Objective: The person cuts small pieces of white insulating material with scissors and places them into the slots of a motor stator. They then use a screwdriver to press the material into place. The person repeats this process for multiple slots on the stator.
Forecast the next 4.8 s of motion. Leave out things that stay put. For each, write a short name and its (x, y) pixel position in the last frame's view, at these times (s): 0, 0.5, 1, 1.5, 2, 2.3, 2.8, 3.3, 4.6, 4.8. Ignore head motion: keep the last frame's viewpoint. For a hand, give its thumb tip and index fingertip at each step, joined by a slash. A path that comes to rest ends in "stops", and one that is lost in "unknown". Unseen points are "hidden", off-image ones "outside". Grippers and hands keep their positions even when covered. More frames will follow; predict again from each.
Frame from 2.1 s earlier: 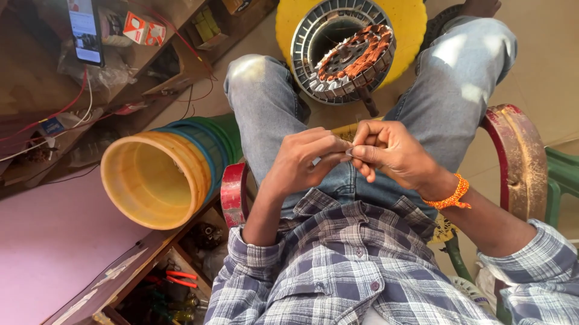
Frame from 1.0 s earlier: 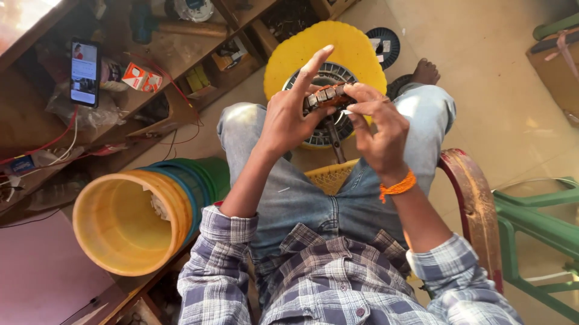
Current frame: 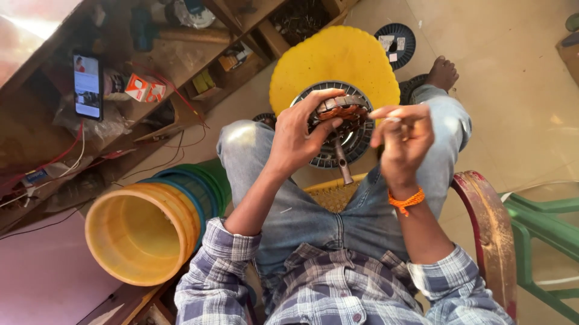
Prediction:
copper-wound motor stator with shaft: (340, 112) (332, 117) (340, 117) (338, 119) (334, 116) (337, 121) (342, 117) (344, 119) (356, 112) (362, 111)
small white insulation piece: (394, 120) (353, 141) (353, 136) (355, 132) (351, 133) (362, 122) (353, 130) (355, 126) hidden hidden
left hand: (339, 122)/(341, 92) (330, 139)/(330, 105) (343, 132)/(346, 100) (343, 129)/(348, 102) (340, 126)/(342, 104) (344, 135)/(345, 111) (344, 132)/(345, 109) (345, 134)/(347, 112) (345, 127)/(344, 112) (344, 128)/(343, 120)
right hand: (394, 114)/(397, 114) (361, 139)/(367, 137) (358, 132)/(363, 130) (358, 125)/(364, 124) (355, 132)/(359, 129) (369, 123)/(376, 122) (363, 132)/(360, 131) (360, 128)/(364, 122) (360, 136)/(353, 131) (366, 133)/(361, 128)

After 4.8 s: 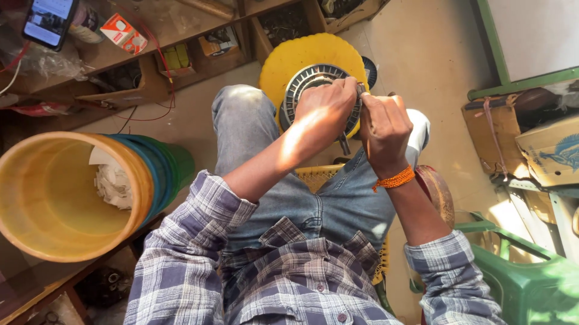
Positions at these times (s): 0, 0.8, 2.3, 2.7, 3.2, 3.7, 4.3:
left hand: (343, 101)/(345, 93) (348, 104)/(348, 100) (354, 110)/(362, 89) (353, 111)/(361, 87) (351, 105)/(360, 86) (355, 108)/(358, 94) (354, 104)/(359, 89)
right hand: (365, 103)/(366, 95) (367, 105)/(367, 105) (370, 112)/(372, 105) (373, 111)/(368, 102) (373, 107)/(369, 95) (373, 112)/(368, 104) (371, 111)/(367, 96)

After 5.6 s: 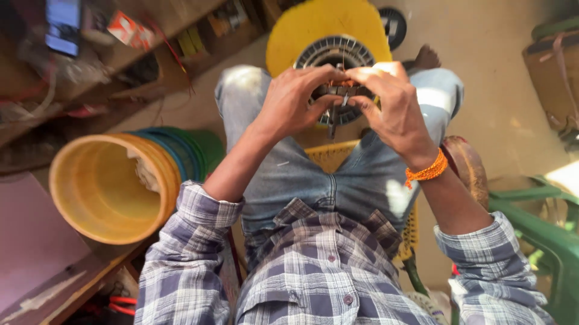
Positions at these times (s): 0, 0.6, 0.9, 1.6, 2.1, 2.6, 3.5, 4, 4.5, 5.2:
copper-wound motor stator with shaft: (338, 90) (341, 91) (342, 90) (341, 91) (348, 89) (346, 87) (326, 84) (326, 84) (338, 89) (347, 100)
green-handled screwdriver: hidden hidden hidden hidden hidden hidden outside hidden hidden (420, 99)
left hand: (340, 103)/(344, 78) (340, 105)/(338, 70) (343, 100)/(339, 71) (343, 99)/(336, 75) (343, 101)/(338, 75) (347, 103)/(337, 83) (235, 75)/(255, 47) (203, 64)/(237, 51) (290, 117)/(286, 87) (345, 123)/(354, 83)
right hand: (353, 103)/(350, 73) (342, 106)/(351, 74) (343, 106)/(353, 75) (348, 98)/(355, 72) (362, 101)/(370, 63) (387, 94)/(370, 65) outside/(389, 1) unknown

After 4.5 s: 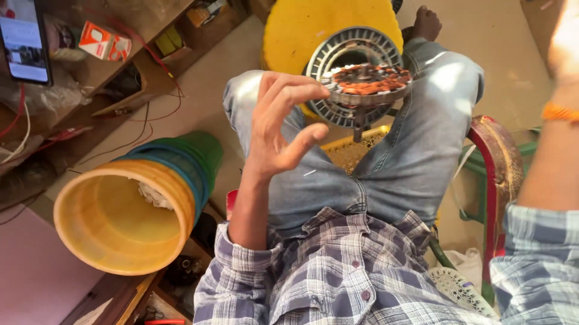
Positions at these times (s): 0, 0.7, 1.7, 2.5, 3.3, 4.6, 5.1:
copper-wound motor stator with shaft: (366, 84) (370, 90) (364, 89) (365, 87) (360, 85) (343, 82) (327, 44)
green-handled screwdriver: hidden (472, 90) (440, 99) (447, 96) (441, 115) (519, 112) (450, 104)
left hand: (326, 128)/(317, 95) (377, 121)/(388, 77) (381, 113)/(393, 77) (376, 114)/(393, 74) (372, 114)/(392, 80) (339, 99)/(329, 44) (325, 52)/(310, 16)
right hand: outside (450, 99)/(505, 58) (401, 98)/(409, 82) (404, 91)/(413, 80) (402, 113)/(412, 103) (486, 101)/(491, 94) (419, 98)/(426, 93)

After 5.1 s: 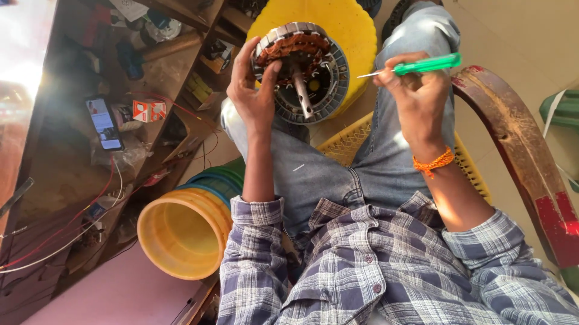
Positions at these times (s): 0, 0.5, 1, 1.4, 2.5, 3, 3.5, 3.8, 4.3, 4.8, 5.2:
copper-wound motor stator with shaft: (291, 52) (296, 50) (294, 49) (290, 49) (298, 65) (303, 86) (302, 72) (297, 97) (313, 89) (315, 86) (318, 86)
green-handled screwdriver: (414, 67) (402, 29) (365, 31) (352, 32) (553, 31) (523, 36) (524, 37) (531, 34) (439, 88) (400, 97) (379, 113)
left hand: (279, 63)/(255, 39) (269, 76)/(237, 36) (268, 73)/(232, 35) (272, 72)/(234, 31) (273, 82)/(266, 45) (300, 108)/(273, 67) (311, 86)/(285, 39) (297, 123)/(260, 70) (315, 126)/(306, 95) (324, 111)/(318, 87) (327, 109)/(319, 83)
right hand: (383, 71)/(390, 65) (366, 28)/(370, 25) (331, 32)/(340, 24) (314, 35)/(322, 26) (524, 35)/(528, 30) (503, 40)/(503, 36) (507, 46)/(504, 39) (514, 38)/(512, 35) (400, 92)/(405, 89) (365, 96)/(369, 90) (347, 104)/(353, 98)

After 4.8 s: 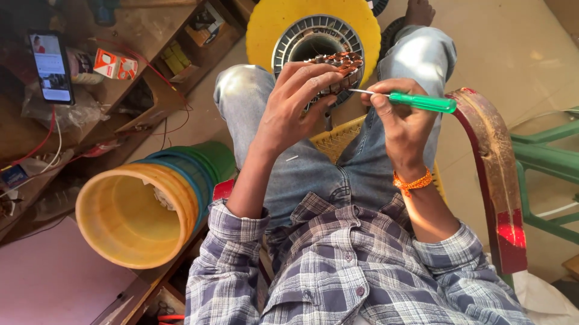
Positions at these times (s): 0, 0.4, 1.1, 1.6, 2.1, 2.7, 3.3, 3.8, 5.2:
green-handled screwdriver: (409, 100) (389, 111) (387, 120) (399, 97) (401, 91) (390, 113) (411, 75) (408, 78) (434, 84)
right hand: (376, 93)/(381, 88) (360, 97)/(367, 93) (358, 100)/(364, 95) (362, 93)/(367, 86) (360, 90)/(364, 86) (354, 97)/(362, 92) (370, 75)/(375, 74) (367, 77)/(371, 76) (380, 84)/(388, 78)

